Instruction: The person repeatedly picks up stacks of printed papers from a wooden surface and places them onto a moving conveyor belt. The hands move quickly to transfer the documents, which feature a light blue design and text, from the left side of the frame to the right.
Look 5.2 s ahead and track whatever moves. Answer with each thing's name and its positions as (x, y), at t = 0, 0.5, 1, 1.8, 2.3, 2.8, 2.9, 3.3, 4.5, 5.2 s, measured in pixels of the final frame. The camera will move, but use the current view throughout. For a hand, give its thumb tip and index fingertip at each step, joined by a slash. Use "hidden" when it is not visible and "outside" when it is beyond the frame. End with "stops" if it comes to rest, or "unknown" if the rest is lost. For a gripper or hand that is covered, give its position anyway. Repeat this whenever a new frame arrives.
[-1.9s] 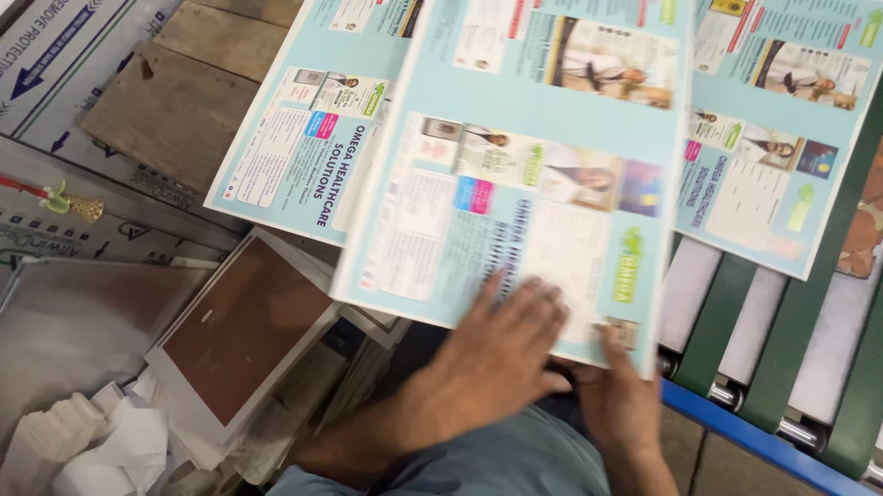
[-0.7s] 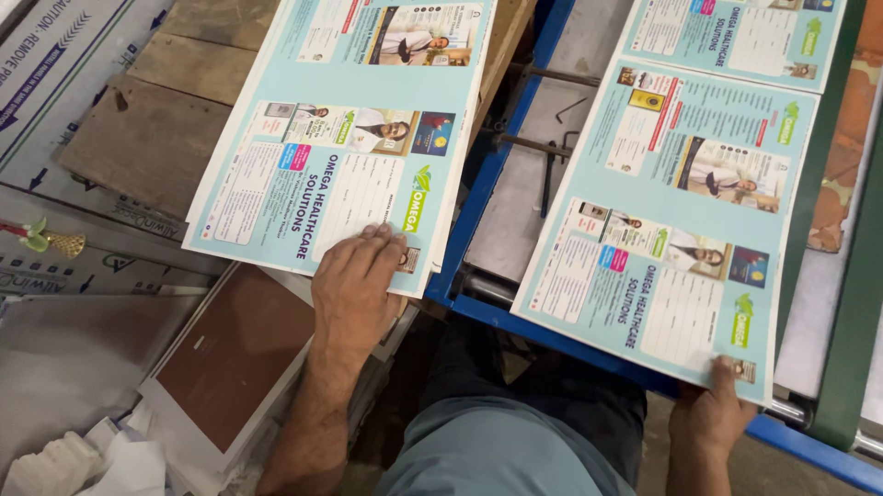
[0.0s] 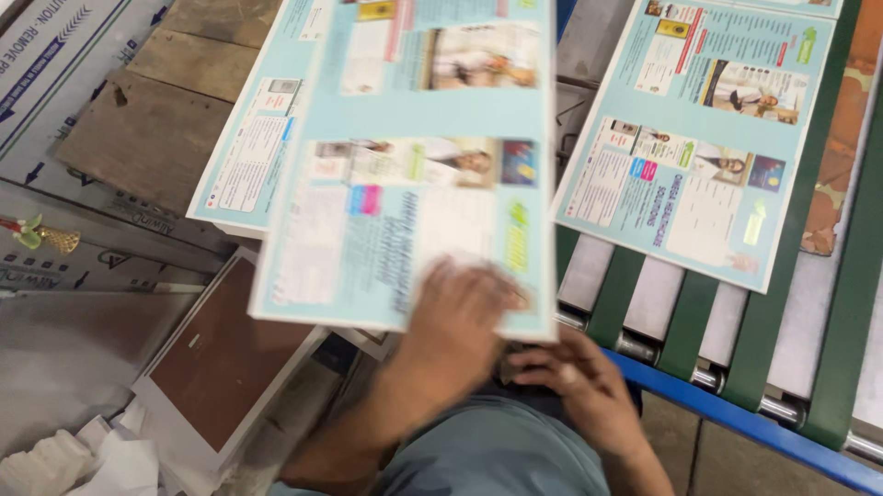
light blue printed sheet: (421, 127) (625, 198) (656, 266) (721, 52) (721, 52) (721, 52) (721, 52) (721, 52) hidden hidden
light blue printed sheet: (262, 117) (262, 117) (368, 80) (358, 80) (526, 145) (677, 258) (668, 265) (667, 239) (728, 44) (728, 44)
light blue printed sheet: hidden hidden hidden (414, 203) (414, 203) (414, 203) (361, 83) (368, 76) (508, 132) (653, 268)
light blue printed sheet: hidden hidden hidden hidden hidden hidden hidden hidden (305, 88) (370, 74)
left hand: (498, 332)/(508, 301) (416, 263)/(401, 209) (402, 250)/(395, 219) (342, 220)/(351, 192) (499, 350)/(496, 285) (402, 248)/(403, 212) (408, 254)/(404, 215) (397, 258)/(399, 219) (515, 365)/(512, 301) (400, 249)/(404, 210)
right hand: (564, 367)/(545, 329) (715, 359)/(726, 348) (706, 432)/(719, 417) (635, 350)/(621, 335) (639, 327)/(640, 307) (724, 420)/(739, 404) (707, 435)/(720, 419) (712, 397)/(724, 384) (615, 323)/(615, 309) (698, 434)/(714, 417)

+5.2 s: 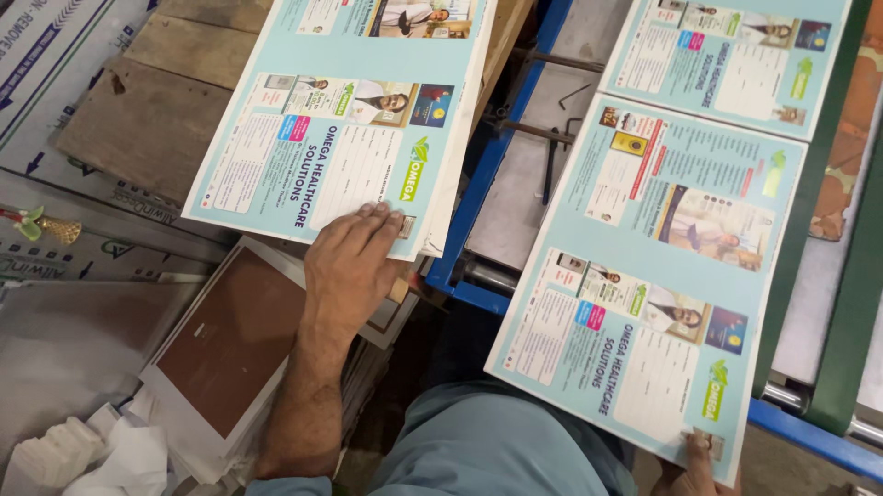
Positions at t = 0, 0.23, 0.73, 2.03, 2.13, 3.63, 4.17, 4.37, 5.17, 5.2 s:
light blue printed sheet: (651, 269) (663, 238) (727, 43) (727, 43) (727, 43) hidden hidden hidden hidden hidden
light blue printed sheet: (356, 76) (360, 74) (349, 73) (651, 269) (659, 262) (725, 31) stops
light blue printed sheet: hidden hidden (407, 224) (358, 65) (356, 66) (698, 203) (645, 257) (654, 235) (588, 185) (588, 185)
light blue printed sheet: hidden hidden hidden hidden hidden (351, 73) (365, 65) (357, 63) (211, 136) (202, 149)
left hand: (394, 253)/(396, 214) (393, 259)/(396, 222) (348, 237)/(359, 201) (399, 250)/(407, 213) (396, 253)/(405, 214) (396, 253)/(394, 213) (384, 242)/(379, 192) (370, 243)/(375, 203) (243, 286)/(238, 254) (238, 293)/(233, 261)
right hand: (697, 430)/(713, 413) (708, 392)/(722, 378) (653, 353)/(637, 338) (683, 436)/(697, 420) (688, 423)/(704, 407) (742, 360)/(762, 347) (688, 422)/(700, 408) (693, 398)/(701, 386) (748, 332)/(725, 319) (797, 298)/(772, 290)

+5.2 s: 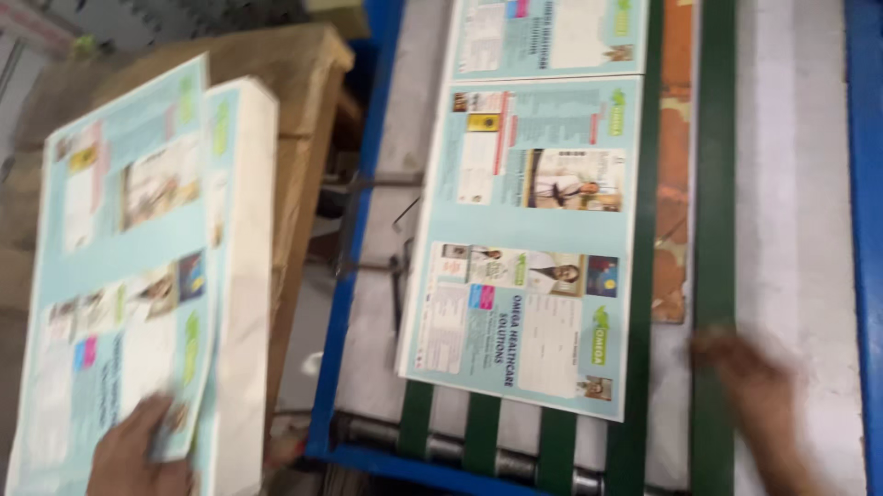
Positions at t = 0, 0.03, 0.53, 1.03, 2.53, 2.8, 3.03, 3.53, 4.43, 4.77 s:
light blue printed sheet: (117, 269) (112, 282) (73, 345) (38, 366) (623, 233) (638, 159) (629, 124) (518, 118) stops
light blue printed sheet: (217, 262) (217, 262) (217, 262) (217, 262) (257, 233) (244, 237) (227, 231) (217, 229) (579, 261) (581, 214)
left hand: (182, 406)/(172, 374) (179, 413)/(170, 381) (172, 442)/(166, 409) (180, 455)/(173, 423) (311, 419)/(295, 371) (325, 415)/(313, 376) (324, 422)/(314, 373) (304, 396)/(301, 367) (330, 370)/(320, 332) (334, 383)/(329, 346)
right hand: (723, 360)/(697, 348) (766, 320)/(741, 312) (867, 197)/(851, 194) (855, 176)/(854, 169) (691, 346)/(717, 337) (708, 264)/(731, 252) (688, 251)/(691, 240) (534, 318)/(519, 310) (699, 352)/(727, 342) (697, 295)/(724, 280)

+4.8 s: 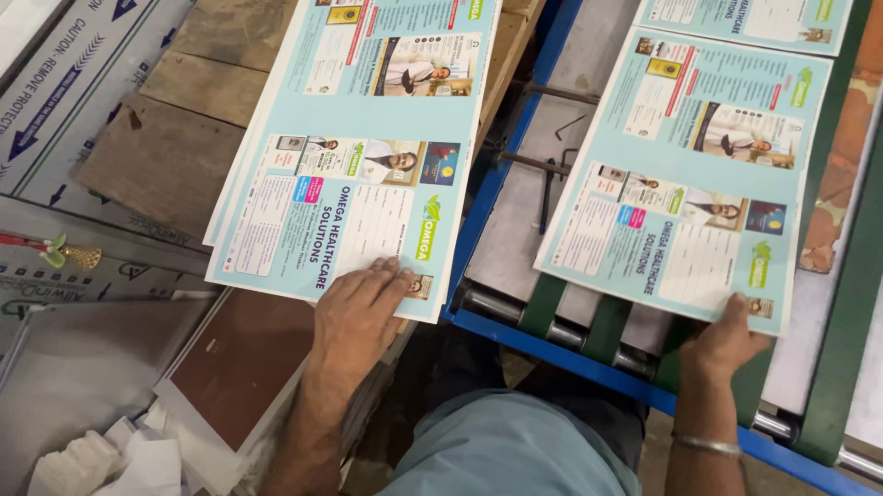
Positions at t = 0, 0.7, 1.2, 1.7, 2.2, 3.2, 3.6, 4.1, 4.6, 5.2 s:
light blue printed sheet: (693, 172) (699, 109) (699, 109) (699, 109) (699, 109) hidden hidden hidden hidden hidden
light blue printed sheet: (366, 124) (351, 123) (533, 169) (684, 244) (682, 225) (729, 58) stops
light blue printed sheet: hidden (421, 232) (421, 232) (360, 117) (362, 109) (355, 110) (486, 154) (721, 214) (675, 264) (676, 196)
light blue printed sheet: hidden hidden hidden hidden hidden (417, 222) (417, 222) (417, 222) (364, 105) (361, 109)
left hand: (401, 311)/(407, 274) (346, 276)/(354, 236) (477, 338)/(465, 284) (400, 277)/(405, 253) (389, 283)/(398, 255) (338, 257)/(345, 220) (537, 385)/(534, 319) (393, 276)/(396, 242) (399, 284)/(400, 251) (407, 295)/(404, 256)
right hand: (736, 296)/(763, 286) (645, 327)/(629, 316) (658, 313)/(664, 300) (731, 379)/(763, 363) (709, 353)/(733, 340) (645, 336)/(629, 321) (594, 324)/(593, 294) (778, 356)/(811, 347) (703, 413)/(726, 395) (688, 366)/(680, 353)

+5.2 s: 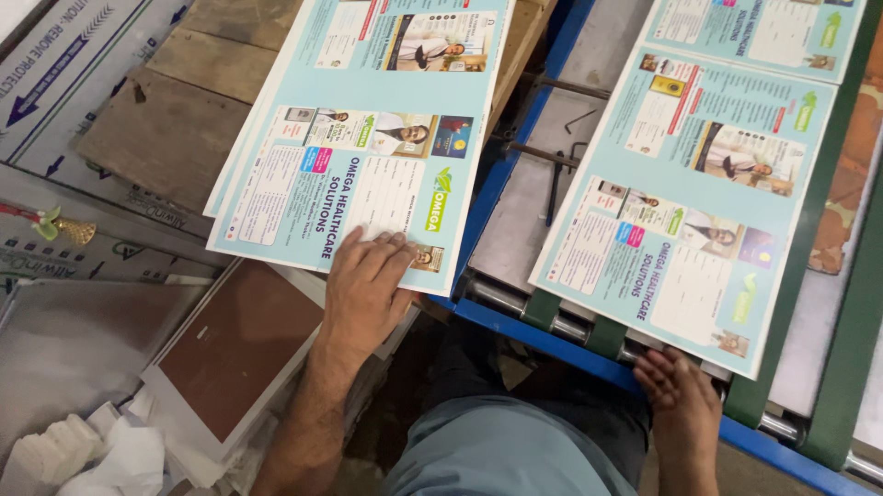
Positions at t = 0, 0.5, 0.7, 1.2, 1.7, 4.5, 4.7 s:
light blue printed sheet: (375, 99) (401, 101) (471, 123) (708, 213) (673, 282) outside outside
light blue printed sheet: hidden (253, 149) (253, 149) (253, 149) (378, 90) (369, 14) (378, 94)
left hand: (414, 286)/(413, 246) (457, 274)/(463, 241) (544, 357)/(544, 297) (407, 261)/(408, 229) (418, 260)/(402, 217) (371, 232)/(385, 182) (397, 244)/(408, 202)
right hand: (688, 366)/(680, 353) (597, 348)/(581, 324) (585, 308)/(576, 285) (770, 360)/(791, 346) (703, 444)/(719, 422) (791, 359)/(853, 382) (672, 350)/(714, 339)

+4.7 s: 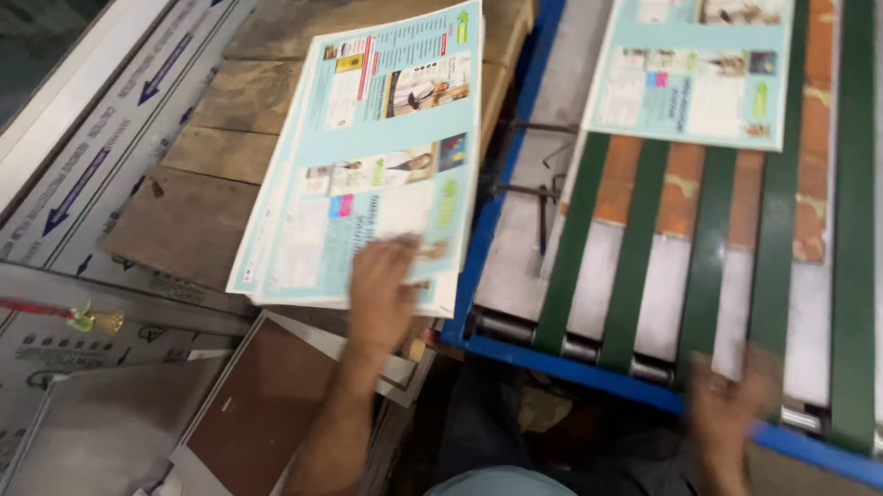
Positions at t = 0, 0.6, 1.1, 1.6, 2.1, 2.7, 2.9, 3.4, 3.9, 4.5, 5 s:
light blue printed sheet: (379, 149) (667, 243) (696, 170) (683, 140) (683, 140) (683, 140) (683, 140) (683, 140) hidden hidden hidden
light blue printed sheet: hidden (368, 132) (368, 132) (369, 141) (513, 176) (669, 280) (679, 269) (687, 208) stops
light blue printed sheet: hidden hidden hidden hidden (321, 149) (369, 133) (370, 129) (372, 128) (362, 134) (580, 185) (694, 242)
left hand: (410, 280)/(416, 239) (434, 288)/(411, 237) (418, 292)/(409, 260) (408, 290)/(407, 265) (515, 354)/(502, 296) (428, 274)/(427, 256) (426, 279)/(426, 259) (432, 298)/(432, 266) (381, 265)/(391, 237) (469, 321)/(449, 263) (418, 298)/(418, 258)
right hand: (696, 360)/(738, 346) (743, 342)/(771, 326) (751, 254)/(763, 242) (657, 319)/(640, 314) (655, 295)/(661, 283) (744, 409)/(758, 396) (748, 384)/(767, 369) (741, 344)/(733, 333) (685, 366)/(673, 352) (724, 329)/(726, 315) (779, 389)/(795, 372)

